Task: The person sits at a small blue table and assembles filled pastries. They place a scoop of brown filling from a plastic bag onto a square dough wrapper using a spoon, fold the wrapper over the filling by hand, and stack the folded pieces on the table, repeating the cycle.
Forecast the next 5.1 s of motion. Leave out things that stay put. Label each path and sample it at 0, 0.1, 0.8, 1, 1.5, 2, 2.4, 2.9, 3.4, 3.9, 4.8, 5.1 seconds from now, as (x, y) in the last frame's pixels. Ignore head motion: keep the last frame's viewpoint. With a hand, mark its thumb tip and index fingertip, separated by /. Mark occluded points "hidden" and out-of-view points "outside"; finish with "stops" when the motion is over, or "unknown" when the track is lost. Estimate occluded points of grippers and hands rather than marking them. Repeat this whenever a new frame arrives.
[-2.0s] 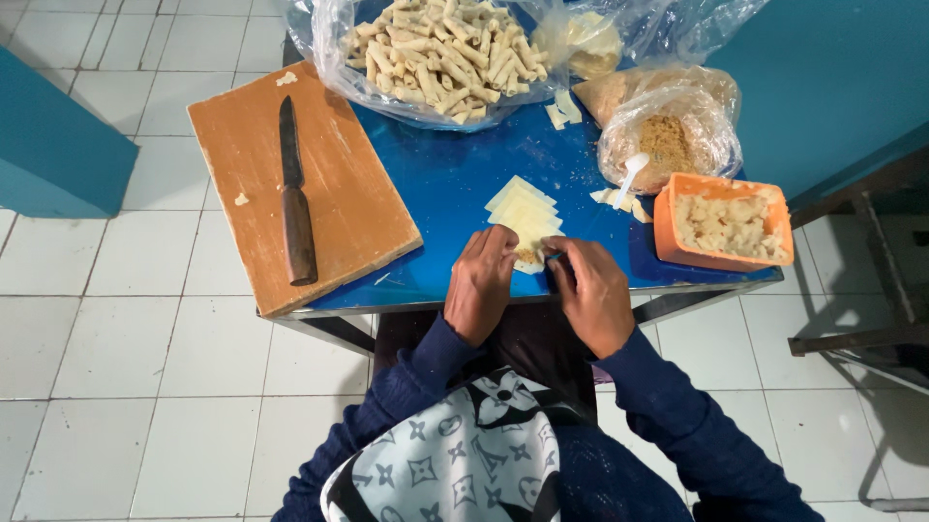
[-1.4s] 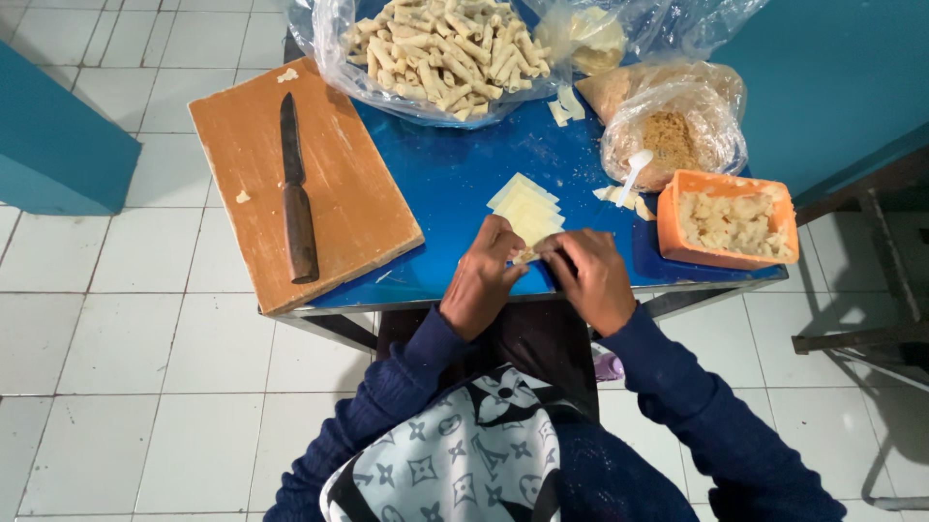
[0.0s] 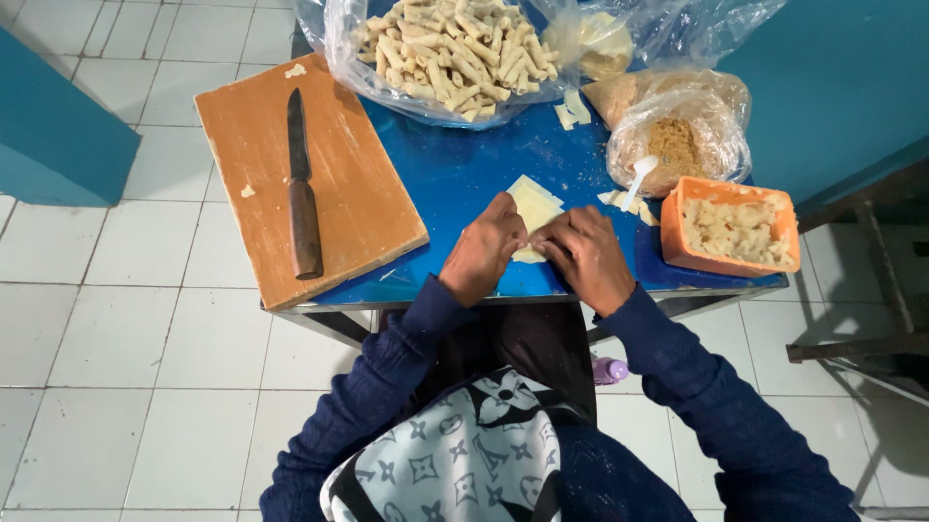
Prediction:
white plastic spoon: (640, 175) (640, 175) (640, 175) (640, 175) (640, 175) (640, 175) (645, 172) (650, 167) (697, 149) (677, 142) (565, 227) (565, 225)
pale dough wrapper with filling: (533, 232) (533, 232) (528, 232) (529, 231) (527, 223) (508, 102) hidden hidden hidden hidden hidden hidden
left hand: (521, 244)/(519, 238) (522, 241)/(518, 237) (520, 246)/(514, 228) (521, 275)/(526, 255) (532, 290)/(532, 253) (535, 291)/(533, 254) (533, 291)/(534, 253) (528, 290)/(531, 254) (528, 288)/(528, 253) (526, 286)/(528, 253) (510, 256)/(498, 247) (511, 249)/(506, 249)
right hand: (537, 246)/(540, 237) (537, 248)/(540, 234) (545, 248)/(537, 229) (546, 253)/(530, 223) (540, 234)/(523, 188) (502, 124)/(518, 84) (616, 111)/(607, 74) (634, 197)/(630, 186) (746, 149)/(738, 152) (719, 140)/(714, 140) (601, 211)/(598, 208) (601, 210)/(597, 210)

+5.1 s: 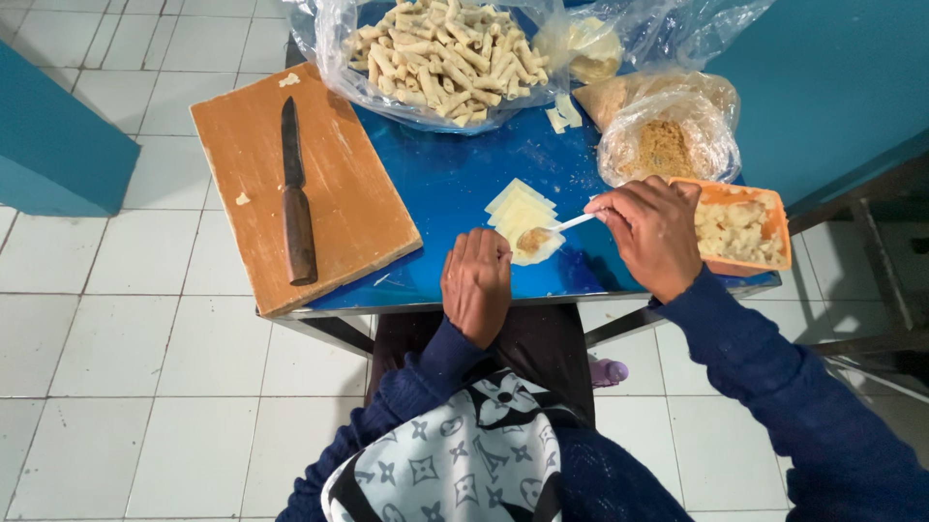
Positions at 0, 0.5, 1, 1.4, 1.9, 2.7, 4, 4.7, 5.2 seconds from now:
white plastic spoon: (560, 228) (559, 230) (562, 231) (569, 223) (668, 146) (677, 169) stops
left hand: (507, 252)/(502, 253) (506, 251)/(500, 251) (505, 249)/(499, 246) (509, 249)/(502, 243) (506, 251)/(499, 235) (513, 254)/(507, 237) (524, 240)/(519, 241) (519, 236)/(520, 232) (519, 243)/(514, 242)
right hand: (596, 212)/(591, 213) (601, 217)/(593, 214) (607, 215)/(599, 212) (622, 209)/(613, 210) (691, 145)/(694, 136) (555, 252)/(552, 241) (543, 248)/(539, 241) (536, 248)/(539, 243) (536, 251)/(538, 237)

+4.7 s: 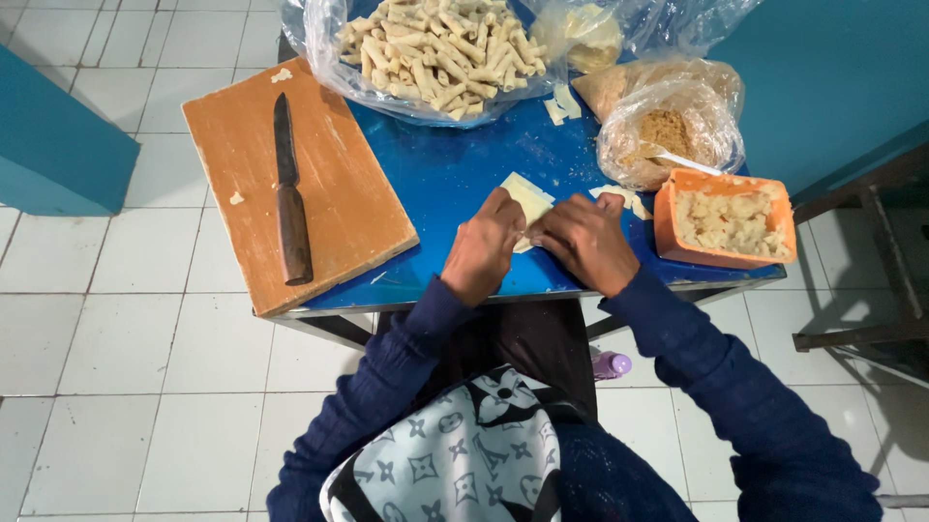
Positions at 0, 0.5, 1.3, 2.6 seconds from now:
left hand: (519, 229)/(520, 226) (519, 236)/(514, 235) (524, 239)/(518, 221) (518, 273)/(523, 238)
right hand: (537, 242)/(540, 237) (537, 245)/(538, 230) (530, 235)/(529, 222) (522, 221)/(504, 177)

